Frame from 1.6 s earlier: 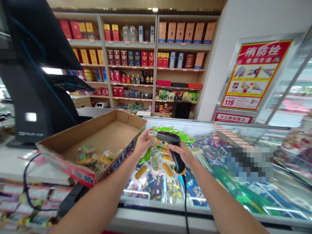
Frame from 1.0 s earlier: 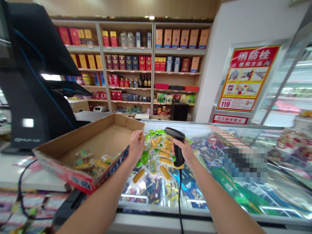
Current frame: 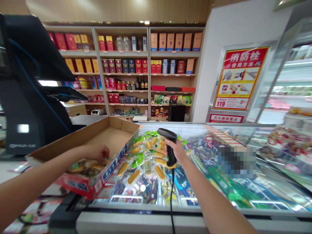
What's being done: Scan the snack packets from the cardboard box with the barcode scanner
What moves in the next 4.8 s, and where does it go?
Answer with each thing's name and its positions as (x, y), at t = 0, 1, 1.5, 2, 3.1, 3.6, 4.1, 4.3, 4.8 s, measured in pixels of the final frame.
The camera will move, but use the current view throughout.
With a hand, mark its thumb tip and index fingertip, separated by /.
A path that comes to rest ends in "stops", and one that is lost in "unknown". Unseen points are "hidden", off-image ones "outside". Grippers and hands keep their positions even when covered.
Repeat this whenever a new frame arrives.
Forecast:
black barcode scanner: (170, 145) (170, 146) (165, 150) (164, 151) (169, 145) stops
clear-wrapped yellow snack packet: (106, 161) (147, 131) (140, 137) (140, 137) (145, 138) (146, 139) (146, 139) (146, 139) hidden
clear-wrapped yellow snack packet: hidden hidden hidden hidden hidden hidden (84, 159) (97, 141) (150, 142)
left hand: (101, 162)/(107, 160) (151, 135)/(147, 134) (143, 135)/(139, 138) (144, 136)/(139, 137) (144, 140)/(145, 136) (99, 142)/(103, 140) (104, 142)/(100, 139) (111, 131)/(104, 131) (152, 135)/(149, 138)
right hand: (165, 140)/(165, 144) (164, 141)/(165, 145) (157, 149)/(161, 155) (157, 150)/(158, 155) (163, 142)/(165, 149) stops

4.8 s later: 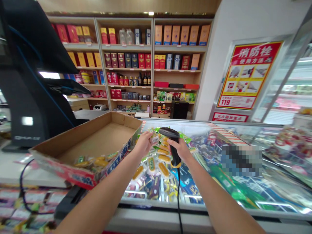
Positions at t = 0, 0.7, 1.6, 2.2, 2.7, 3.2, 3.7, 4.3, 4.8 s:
black barcode scanner: (173, 144) (169, 150) (173, 146) (175, 143) (175, 143) (175, 143) (174, 144) (170, 147) (169, 148)
clear-wrapped yellow snack packet: (154, 139) (146, 138) (148, 133) hidden hidden hidden hidden hidden hidden
clear-wrapped yellow snack packet: hidden hidden hidden hidden (106, 160) (105, 152) (145, 128) (145, 132) (145, 133)
left hand: (156, 132)/(154, 134) (149, 131)/(144, 135) (150, 136)/(150, 134) (143, 137)/(147, 129) (99, 166)/(103, 166) (101, 144)/(102, 147) (145, 127)/(142, 126) (148, 131)/(145, 130) (149, 132)/(146, 130)
right hand: (167, 140)/(169, 147) (162, 148)/(167, 155) (166, 141)/(168, 148) (169, 138)/(170, 144) (169, 138)/(170, 144) (169, 138)/(170, 144) (169, 139)/(170, 145) (163, 146)/(166, 153) (162, 147)/(166, 154)

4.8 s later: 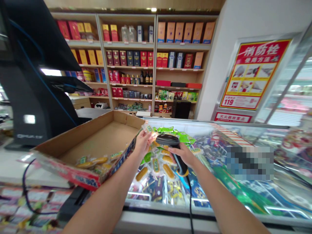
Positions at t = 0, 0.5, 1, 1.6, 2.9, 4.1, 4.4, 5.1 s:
black barcode scanner: (175, 150) (176, 149) (188, 138) (188, 138) (183, 142) (174, 151) (175, 149) (184, 140)
clear-wrapped yellow snack packet: hidden hidden hidden (101, 160) (149, 136) (149, 133) (148, 133) hidden
left hand: (154, 132)/(150, 130) (153, 132)/(151, 130) (147, 138)/(150, 133) (97, 162)/(98, 159) (149, 130)/(150, 128) (149, 129)/(147, 131) (150, 129)/(148, 129) (145, 139)/(148, 134)
right hand: (168, 148)/(171, 155) (169, 146)/(170, 150) (186, 132)/(184, 135) (185, 132)/(183, 135) (179, 136)/(177, 140) (166, 149)/(167, 152) (167, 147)/(168, 151) (180, 134)/(178, 138)

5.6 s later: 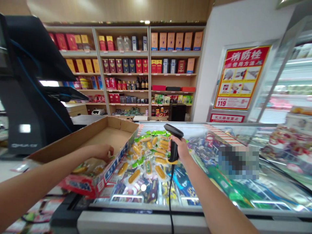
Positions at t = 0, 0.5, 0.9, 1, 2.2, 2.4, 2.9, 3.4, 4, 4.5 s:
black barcode scanner: (174, 140) (174, 140) (173, 141) (173, 141) (167, 148) (169, 146) (175, 140) stops
clear-wrapped yellow snack packet: (109, 157) (111, 136) (141, 131) (143, 132) (148, 138) (145, 138) (147, 138) hidden hidden hidden
clear-wrapped yellow snack packet: hidden hidden hidden hidden hidden hidden hidden hidden (92, 170) (90, 156)
left hand: (108, 162)/(111, 157) (113, 141)/(109, 136) (146, 133)/(142, 127) (150, 134)/(144, 128) (153, 143)/(150, 133) (152, 142)/(147, 136) (151, 138)/(149, 138) (94, 167)/(100, 163) (89, 168)/(94, 162) (98, 145)/(94, 141)
right hand: (170, 136)/(170, 139) (170, 136)/(170, 140) (169, 137)/(169, 141) (169, 137)/(169, 141) (161, 146)/(162, 151) (164, 141)/(164, 146) (171, 135)/(171, 139) stops

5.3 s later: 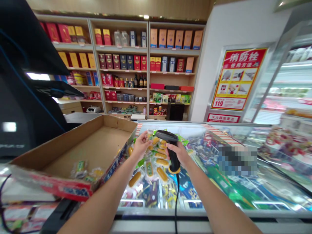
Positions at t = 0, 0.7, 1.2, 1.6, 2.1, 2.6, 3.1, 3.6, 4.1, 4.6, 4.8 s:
black barcode scanner: (172, 148) (171, 149) (172, 147) (176, 143) (177, 141) (176, 142) (176, 142) (176, 144) (172, 149) stops
clear-wrapped yellow snack packet: (80, 167) (80, 167) (80, 167) (80, 167) (80, 166) (80, 165) (93, 146) (151, 132) (146, 137) stops
right hand: (166, 144)/(167, 150) (164, 145)/(165, 151) (166, 142)/(167, 147) (173, 136)/(171, 140) (173, 136)/(172, 140) (173, 136)/(172, 140) (173, 136)/(172, 142) (171, 140)/(170, 144) (165, 150)/(169, 156) stops

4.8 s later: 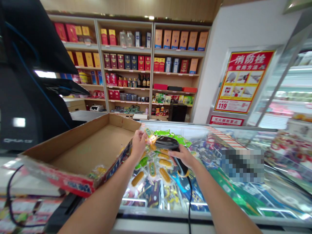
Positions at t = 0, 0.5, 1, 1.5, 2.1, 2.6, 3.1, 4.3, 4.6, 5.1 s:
black barcode scanner: (175, 151) (181, 144) (188, 139) (187, 140) (185, 140) (183, 142) (181, 143) (171, 154) (175, 149) (184, 142)
clear-wrapped yellow snack packet: hidden hidden hidden hidden (124, 137) (151, 136) (150, 136) (147, 139) (140, 130) (139, 132)
left hand: (146, 133)/(144, 135) (146, 134)/(145, 136) (140, 141)/(139, 139) (126, 144)/(124, 143) (127, 139)/(125, 134) (152, 129)/(155, 132) (150, 135)/(150, 130) (147, 133)/(141, 132) (145, 132)/(140, 129) (142, 132)/(144, 128)
right hand: (167, 152)/(172, 158) (176, 138)/(176, 142) (186, 133)/(185, 136) (184, 134)/(182, 137) (183, 134)/(181, 138) (180, 136)/(179, 140) (177, 138)/(176, 142) (164, 155)/(166, 158) (168, 146)/(170, 151) (180, 136)/(179, 140)

